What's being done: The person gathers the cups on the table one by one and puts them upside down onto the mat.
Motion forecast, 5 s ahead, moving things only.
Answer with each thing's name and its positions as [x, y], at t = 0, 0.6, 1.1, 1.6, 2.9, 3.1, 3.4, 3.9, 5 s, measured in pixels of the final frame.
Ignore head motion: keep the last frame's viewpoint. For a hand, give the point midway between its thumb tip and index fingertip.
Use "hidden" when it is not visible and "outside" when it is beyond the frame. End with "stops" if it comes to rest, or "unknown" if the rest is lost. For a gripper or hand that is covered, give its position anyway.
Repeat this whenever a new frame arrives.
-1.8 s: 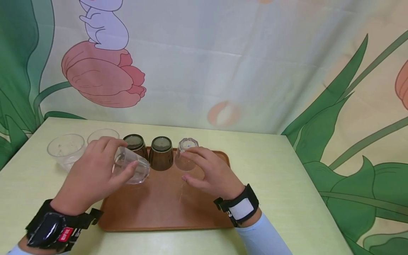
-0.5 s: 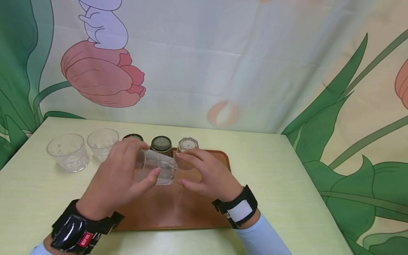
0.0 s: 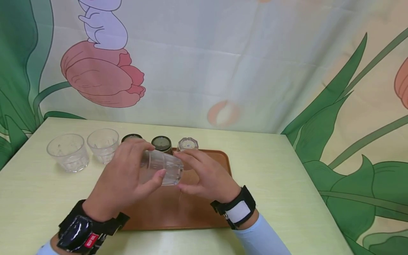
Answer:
clear faceted cup: [163, 168] [167, 169] [168, 168] [168, 167] [169, 164] [168, 164] [168, 164] [167, 165] [172, 167]
left hand: [158, 157] [161, 158] [161, 157] [162, 156] [122, 164] [122, 166] [119, 172] stops

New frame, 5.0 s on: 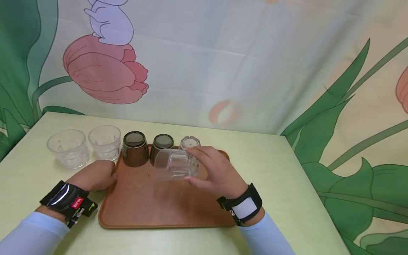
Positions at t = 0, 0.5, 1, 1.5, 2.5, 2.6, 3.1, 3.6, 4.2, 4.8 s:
clear faceted cup: [176, 165] [182, 165] [186, 169] [187, 171] [187, 176] stops

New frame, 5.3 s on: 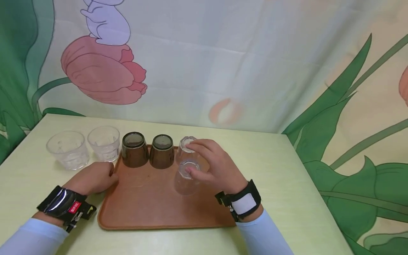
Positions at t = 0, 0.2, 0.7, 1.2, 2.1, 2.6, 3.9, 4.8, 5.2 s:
left hand: [120, 174] [121, 172] [131, 162] [151, 153] [170, 152] [172, 152] [164, 148] [147, 137] [143, 136]

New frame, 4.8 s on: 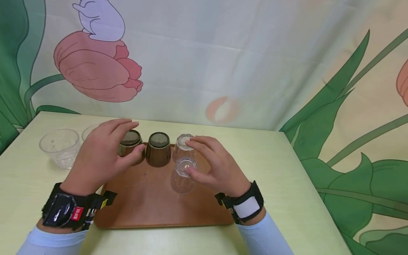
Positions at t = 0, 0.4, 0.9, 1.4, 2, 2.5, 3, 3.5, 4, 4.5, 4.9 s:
left hand: [143, 136] [139, 134] [130, 133] [126, 132] [120, 131] stops

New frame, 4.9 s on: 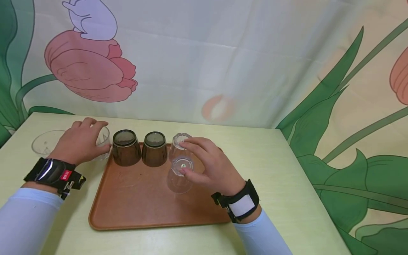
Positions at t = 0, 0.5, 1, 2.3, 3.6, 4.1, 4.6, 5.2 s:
clear faceted cup: [94, 142] [95, 139] [91, 139] [91, 144] [119, 150] [129, 152] [145, 155] [157, 160]
left hand: [115, 134] [115, 131] [112, 130] [109, 136] [127, 140] [134, 143] [146, 146] [155, 150]
right hand: [180, 154] [179, 154] [179, 154] [179, 153] [180, 154] [179, 154] [176, 157] [170, 161]

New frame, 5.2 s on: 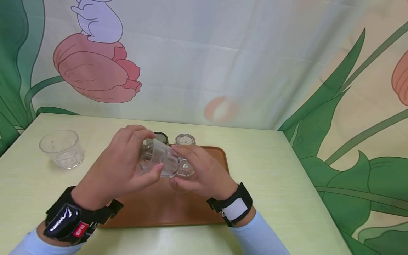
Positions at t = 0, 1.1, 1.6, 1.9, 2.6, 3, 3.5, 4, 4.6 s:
left hand: [158, 149] [161, 153] [160, 152] [159, 151] [137, 148] [123, 150] [117, 161] [116, 165] [116, 167]

